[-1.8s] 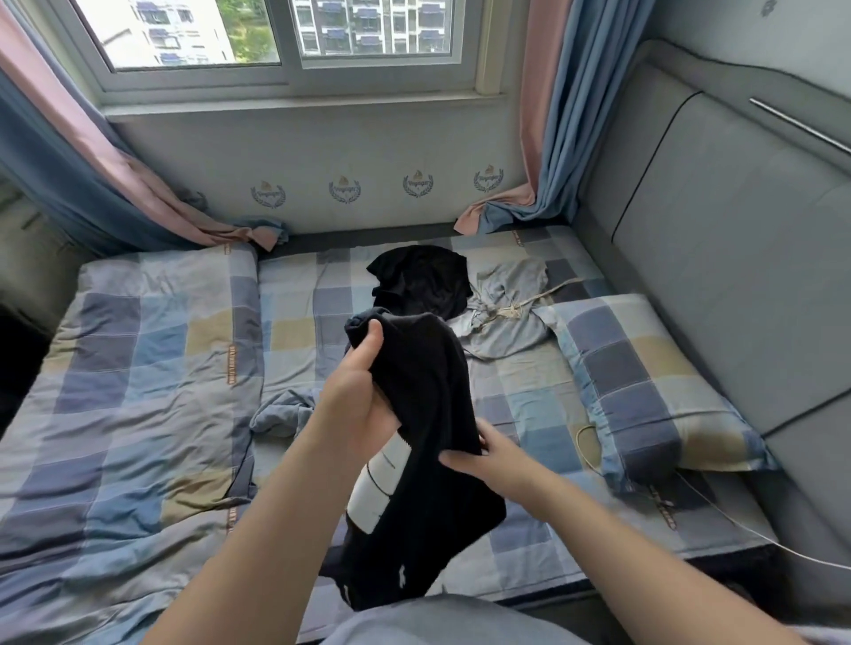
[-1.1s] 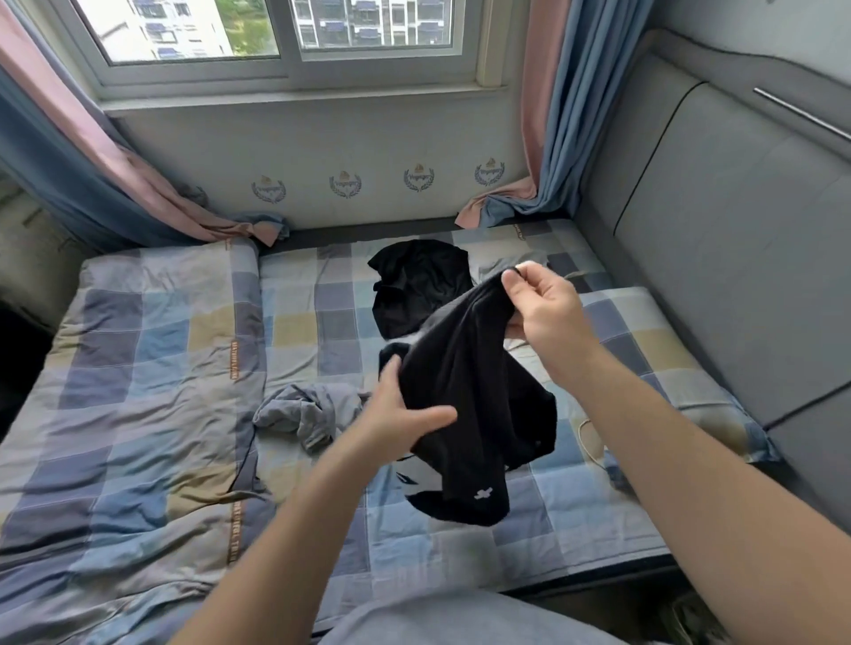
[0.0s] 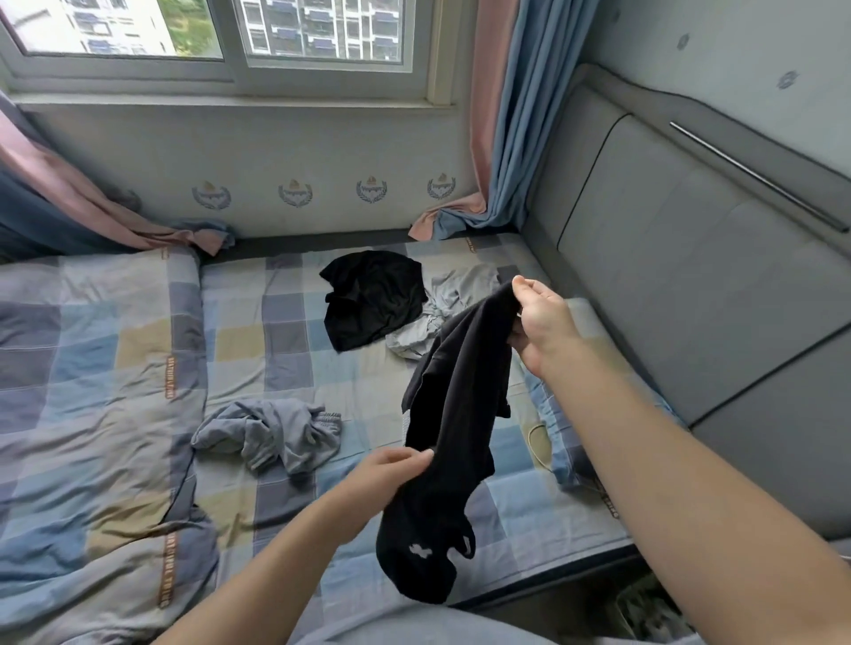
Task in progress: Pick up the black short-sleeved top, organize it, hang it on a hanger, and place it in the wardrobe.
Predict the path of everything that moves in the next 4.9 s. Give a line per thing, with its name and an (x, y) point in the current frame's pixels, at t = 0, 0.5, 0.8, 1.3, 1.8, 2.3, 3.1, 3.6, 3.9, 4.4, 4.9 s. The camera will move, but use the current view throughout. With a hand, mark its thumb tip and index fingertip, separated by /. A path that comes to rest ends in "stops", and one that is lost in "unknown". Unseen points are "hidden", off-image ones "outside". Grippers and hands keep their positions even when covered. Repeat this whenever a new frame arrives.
black short-sleeved printed T-shirt: (452, 426) (341, 512) (272, 514) (284, 497) (369, 439) (384, 429) (334, 439) (418, 462) (465, 537) outside hidden
left hand: (438, 455)/(444, 477) (359, 424)/(377, 428) (255, 407)/(274, 404) (186, 421)/(202, 424) (272, 398)/(270, 366) (296, 369)/(318, 353) (302, 359)/(321, 351) (352, 379)/(380, 382) (419, 425)/(445, 438) outside unknown
right hand: (511, 281)/(502, 286) (395, 407)/(383, 379) (297, 424)/(283, 396) (285, 406)/(302, 406) (355, 320)/(361, 308) (468, 372)/(452, 368) (420, 363)/(410, 363) (508, 429)/(515, 431) (636, 598)/(645, 602) outside unknown

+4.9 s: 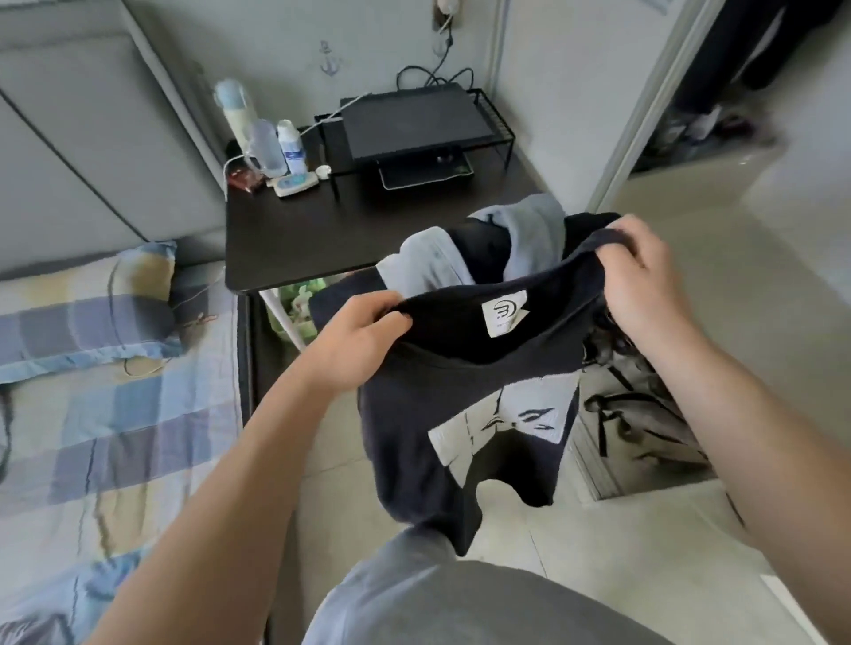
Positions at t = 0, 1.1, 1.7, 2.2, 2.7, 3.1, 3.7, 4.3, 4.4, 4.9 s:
black short-sleeved printed T-shirt: (479, 392) outside outside hidden outside outside outside outside outside (845, 199)
left hand: (408, 318)/(394, 337) outside unknown
right hand: (603, 246)/(594, 253) outside unknown

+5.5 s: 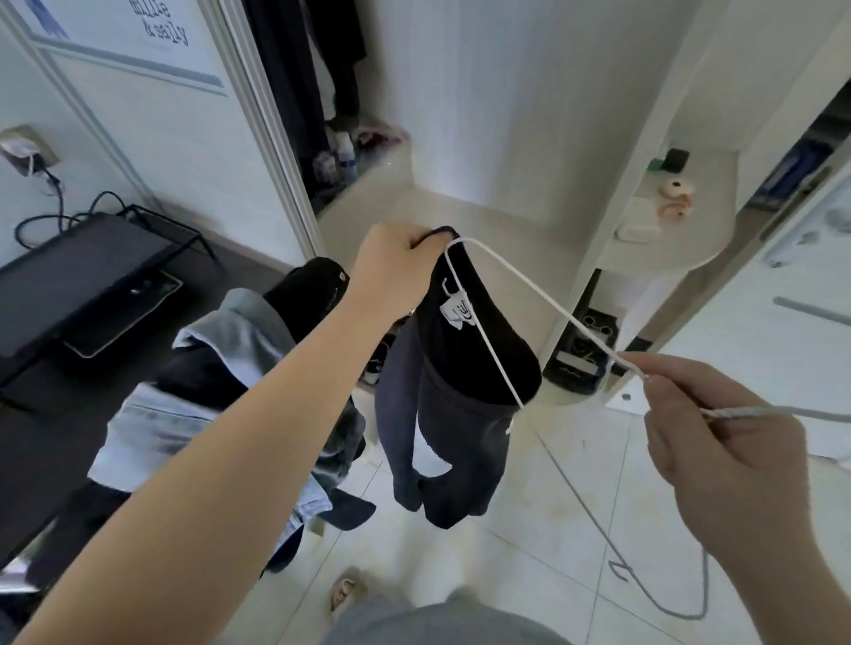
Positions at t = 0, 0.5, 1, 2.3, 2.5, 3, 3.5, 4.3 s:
black short-sleeved printed T-shirt: (449, 399) (501, 440) (524, 485) (428, 400) (421, 420) (441, 410) (504, 447) (514, 469)
white wire hanger: (612, 412) (649, 422) (641, 415) (511, 234) (499, 254) (467, 279) (530, 320) (550, 329)
left hand: (446, 231)/(424, 275) (582, 319)/(561, 342) (546, 343)/(565, 333) (430, 235)/(430, 277) (420, 253)/(386, 293) (397, 291)/(393, 321) (468, 339)/(476, 341) (425, 335)/(439, 321)
right hand: (661, 383)/(619, 355) (629, 384)/(598, 377) (670, 356)/(639, 387) (536, 380)/(538, 377) (561, 368)/(567, 373) (599, 349)/(602, 352) (532, 324)/(531, 343) (540, 316)/(571, 361)

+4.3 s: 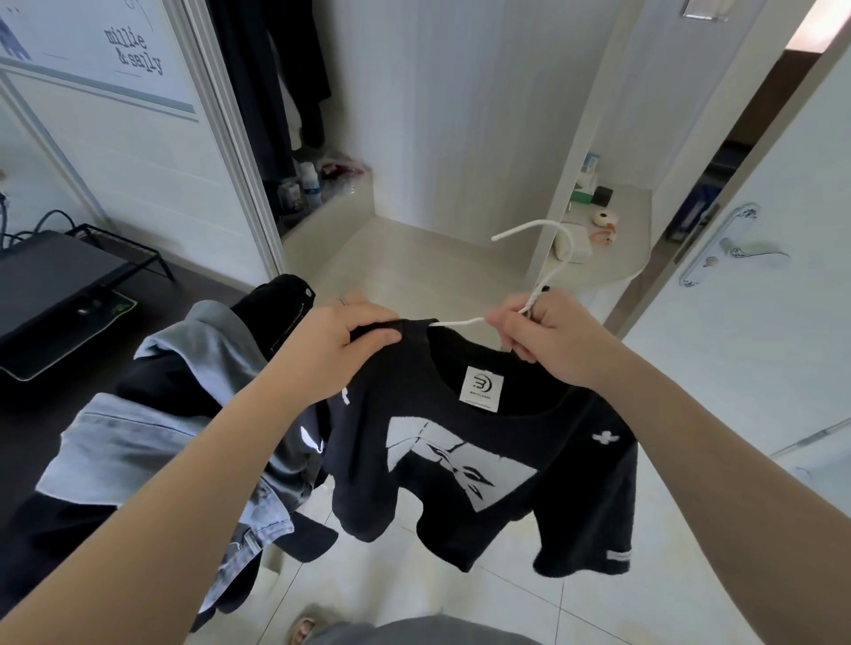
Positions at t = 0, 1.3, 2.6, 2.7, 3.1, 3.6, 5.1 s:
black short-sleeved printed T-shirt: (472, 446) (456, 468) (422, 435) (422, 434) (428, 428) (424, 421) (437, 329)
white wire hanger: (499, 323) (472, 343) (395, 302) (397, 298) (395, 291) (413, 311) (452, 152)
left hand: (391, 331)/(404, 320) (382, 354)/(393, 342) (309, 335)/(319, 326) (312, 333)/(318, 321) (314, 333)/(322, 321) (323, 339)/(334, 337) (390, 231)/(378, 215)
right hand: (489, 309)/(517, 349) (459, 334)/(477, 368) (547, 375)/(541, 370) (546, 365)/(546, 362) (560, 345)/(550, 334) (573, 336)/(550, 325) (506, 218)/(508, 249)

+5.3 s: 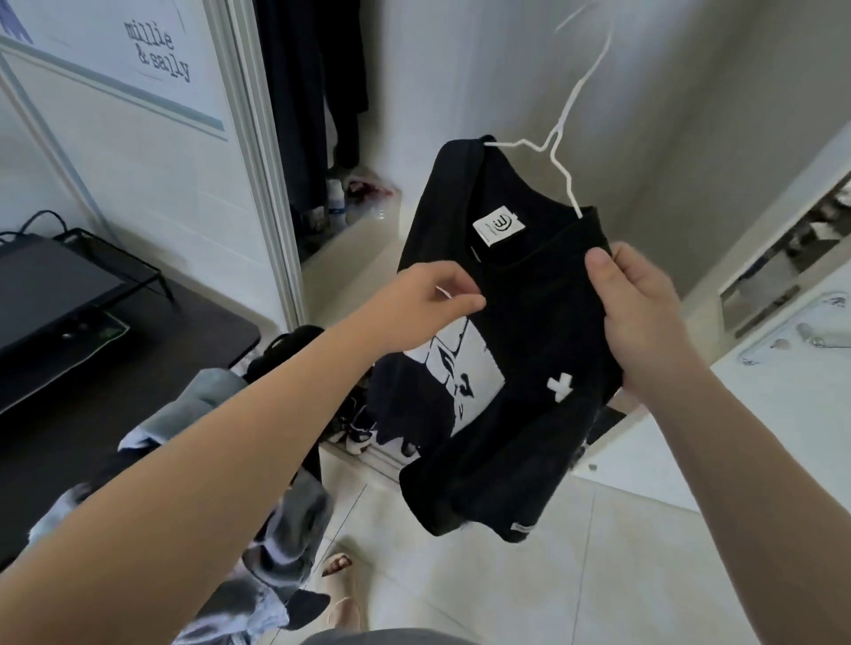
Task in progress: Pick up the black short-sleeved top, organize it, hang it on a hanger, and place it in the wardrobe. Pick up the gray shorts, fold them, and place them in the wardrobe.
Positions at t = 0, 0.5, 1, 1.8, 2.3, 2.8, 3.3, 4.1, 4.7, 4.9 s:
black short-sleeved printed T-shirt: (499, 346) (426, 138) outside outside outside outside outside outside hidden hidden
white wire hanger: (549, 153) outside outside outside outside outside outside hidden hidden hidden
left hand: (482, 297)/(477, 300) (464, 176)/(445, 133) outside outside outside outside outside unknown
right hand: (588, 250)/(580, 278) outside outside outside outside outside outside unknown

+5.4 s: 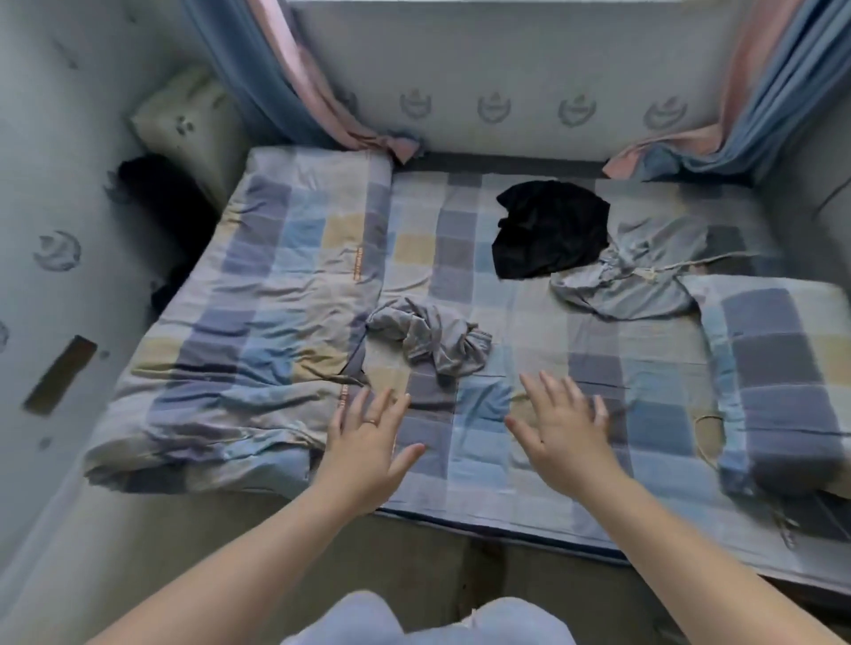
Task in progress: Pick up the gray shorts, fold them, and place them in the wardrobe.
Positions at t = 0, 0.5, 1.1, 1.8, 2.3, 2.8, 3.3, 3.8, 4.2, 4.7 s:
gray shorts with elastic waistband: (429, 335) (429, 335) (421, 324) (399, 370) (397, 376) (342, 326) (210, 273) (227, 240) (319, 208) (362, 207)
left hand: (421, 438)/(404, 389) (422, 409)/(411, 389) (378, 323)/(368, 303) (394, 424)/(386, 423) (382, 393)/(385, 392) (342, 346)/(346, 343) (274, 220)/(284, 228) (192, 111)/(210, 128) (220, 112)/(241, 114) (406, 251)/(393, 242)
right hand: (509, 411)/(523, 370) (487, 404)/(495, 385) (396, 330)/(394, 306) (407, 429)/(403, 425) (398, 392)/(383, 370) (373, 366)/(347, 341) (294, 282)/(289, 231) (303, 260)/(290, 239) (399, 202)/(395, 211) (365, 41)/(350, 38)

